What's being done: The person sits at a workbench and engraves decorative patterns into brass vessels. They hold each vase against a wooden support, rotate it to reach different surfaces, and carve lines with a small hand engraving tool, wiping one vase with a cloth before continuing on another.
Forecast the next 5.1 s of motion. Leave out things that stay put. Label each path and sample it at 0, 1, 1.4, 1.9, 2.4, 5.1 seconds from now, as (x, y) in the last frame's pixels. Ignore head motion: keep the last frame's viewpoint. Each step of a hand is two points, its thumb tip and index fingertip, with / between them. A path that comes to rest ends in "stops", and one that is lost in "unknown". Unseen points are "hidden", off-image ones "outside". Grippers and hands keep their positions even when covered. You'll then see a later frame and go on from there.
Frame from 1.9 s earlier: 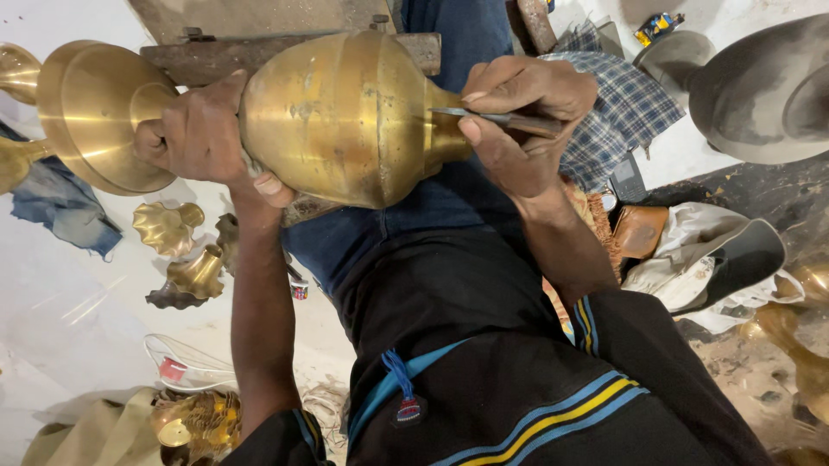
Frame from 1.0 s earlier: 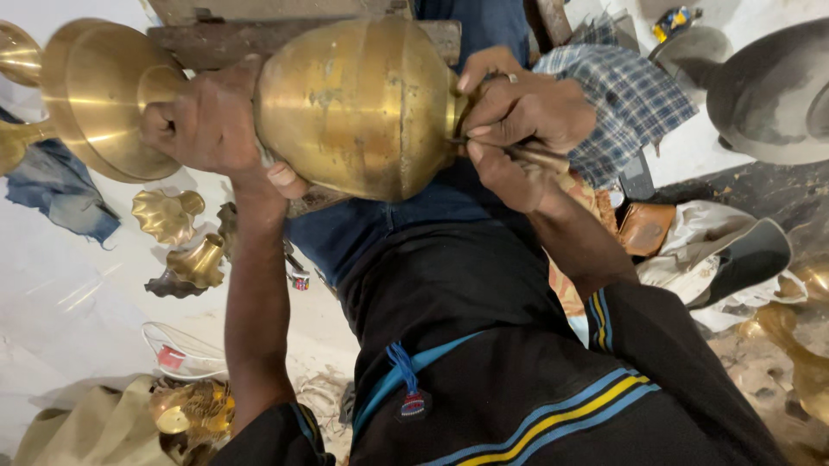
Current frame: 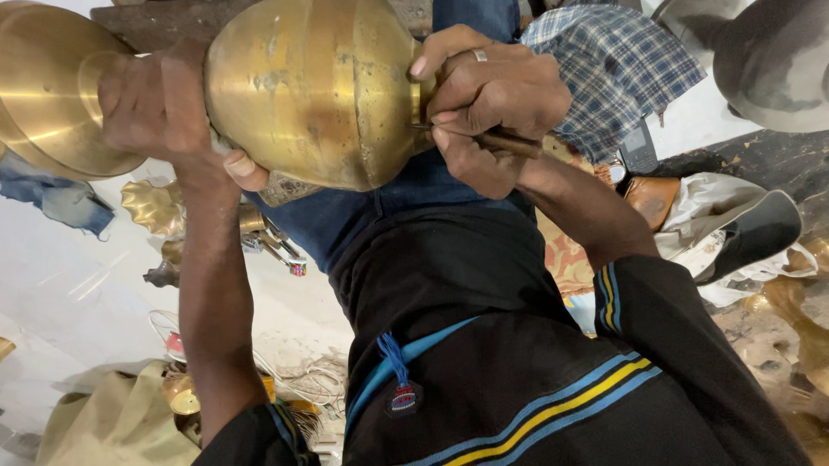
small hand engraving tool: (482, 137) (480, 147) (481, 149) (477, 142) (483, 144) (459, 122)
left hand: (244, 141)/(207, 43) (222, 142)/(207, 67) (201, 101)/(208, 59) (208, 133)/(214, 35) (190, 116)/(208, 40) unknown
right hand: (442, 112)/(450, 124) (451, 130)/(458, 139) (451, 141)/(449, 140) (443, 129)/(454, 136) (446, 123)/(448, 138) (417, 106)/(436, 115)

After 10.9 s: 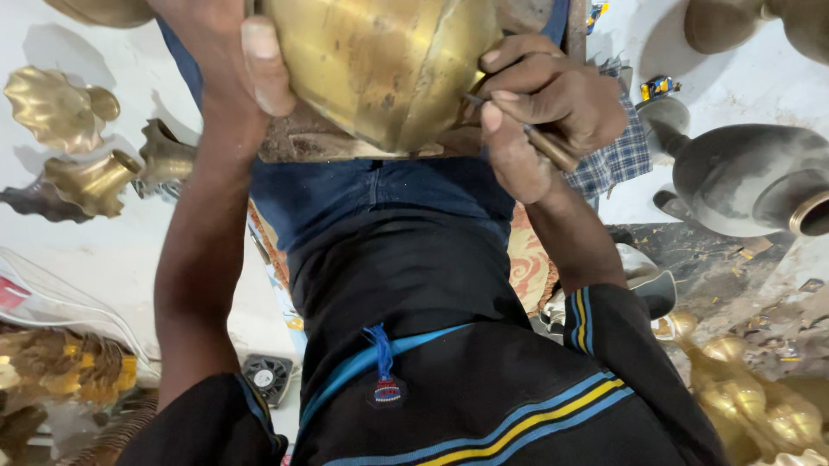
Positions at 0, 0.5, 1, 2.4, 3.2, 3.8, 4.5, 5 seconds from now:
large brass vase with flared foot: hidden hidden (338, 17) (354, 26) (359, 32) (366, 38) (369, 33) (377, 37)
small hand engraving tool: (528, 131) (521, 140) (574, 89) (535, 148) (544, 148) (554, 142) (578, 125) (582, 121)
right hand: (497, 104)/(505, 104) (492, 116)/(507, 117) (555, 101)/(579, 79) (506, 120)/(505, 122) (517, 116)/(515, 128) (531, 119)/(534, 127) (563, 103)/(545, 94) (568, 99)/(558, 87)

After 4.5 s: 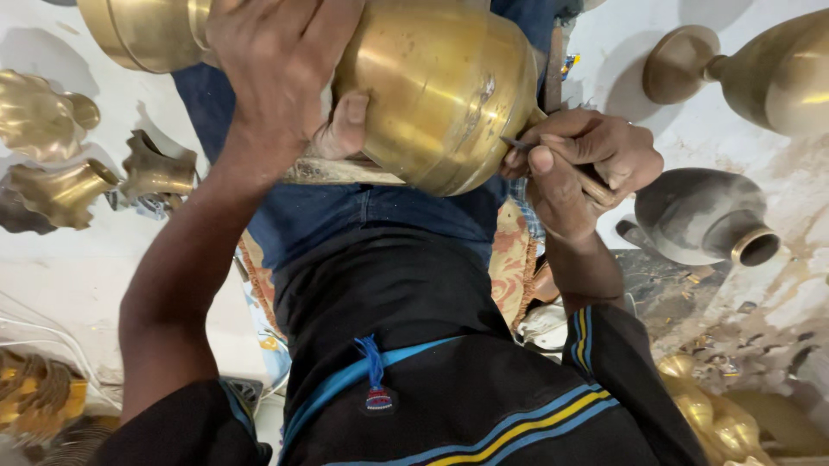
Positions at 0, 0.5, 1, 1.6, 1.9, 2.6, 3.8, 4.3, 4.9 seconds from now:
small hand engraving tool: (563, 171) (567, 168) (567, 167) (564, 158) (566, 159) (566, 150) (566, 147) (567, 146) (585, 125)
left hand: (361, 90)/outside (363, 56)/(355, 9) unknown
right hand: (552, 152)/(535, 141) (556, 149)/(547, 137) (558, 143)/(547, 135) (553, 139)/(534, 129) (549, 141)/(533, 132) (559, 126)/(544, 124) (556, 125)/(546, 122) (558, 123)/(559, 124) (586, 98)/(595, 105)

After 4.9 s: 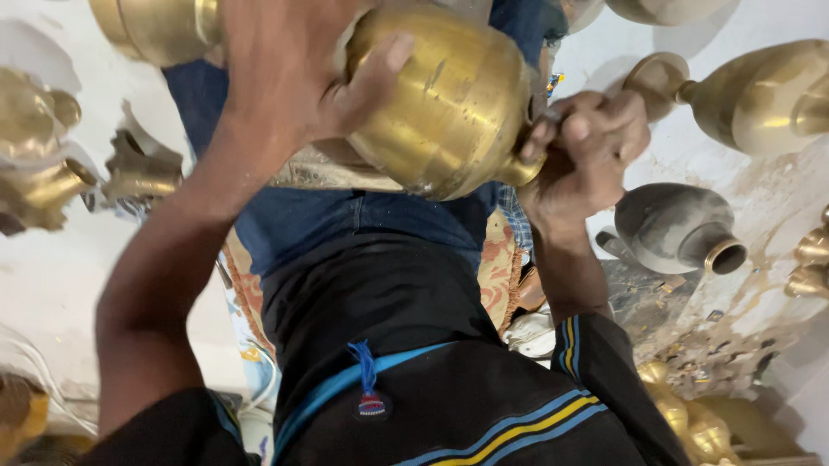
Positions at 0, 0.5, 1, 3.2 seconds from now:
small hand engraving tool: (580, 140) (557, 168) (544, 183) (558, 181)
left hand: (378, 56)/(371, 0) (353, 126)/outside (372, 130)/(356, 6) (374, 35)/(365, 11)
right hand: (583, 115)/(589, 122) (549, 145)/(554, 144) (529, 160)/(527, 163) (545, 162)/(538, 156)

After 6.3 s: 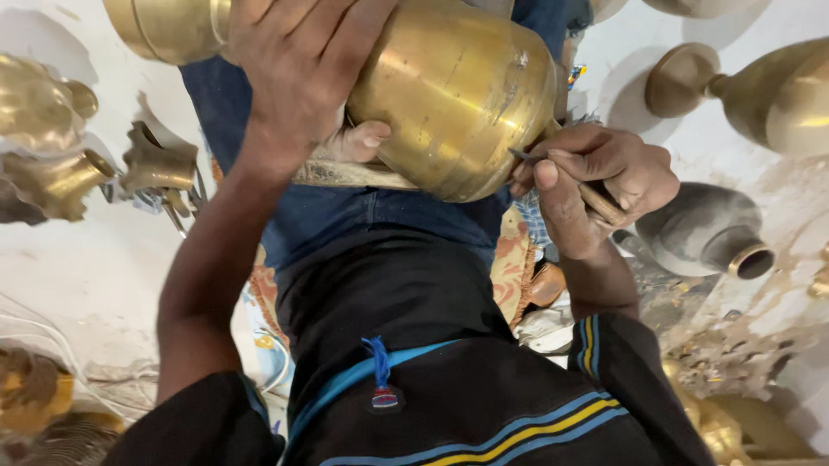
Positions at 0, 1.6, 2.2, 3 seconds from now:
small hand engraving tool: (570, 183) (582, 167) (581, 170) (587, 161)
left hand: (384, 137)/outside (384, 114)/outside (388, 85)/(380, 9) (388, 92)/(374, 3)
right hand: (556, 161)/(559, 161) (567, 147)/(561, 138) (565, 152)/(560, 140) (575, 136)/(565, 133)

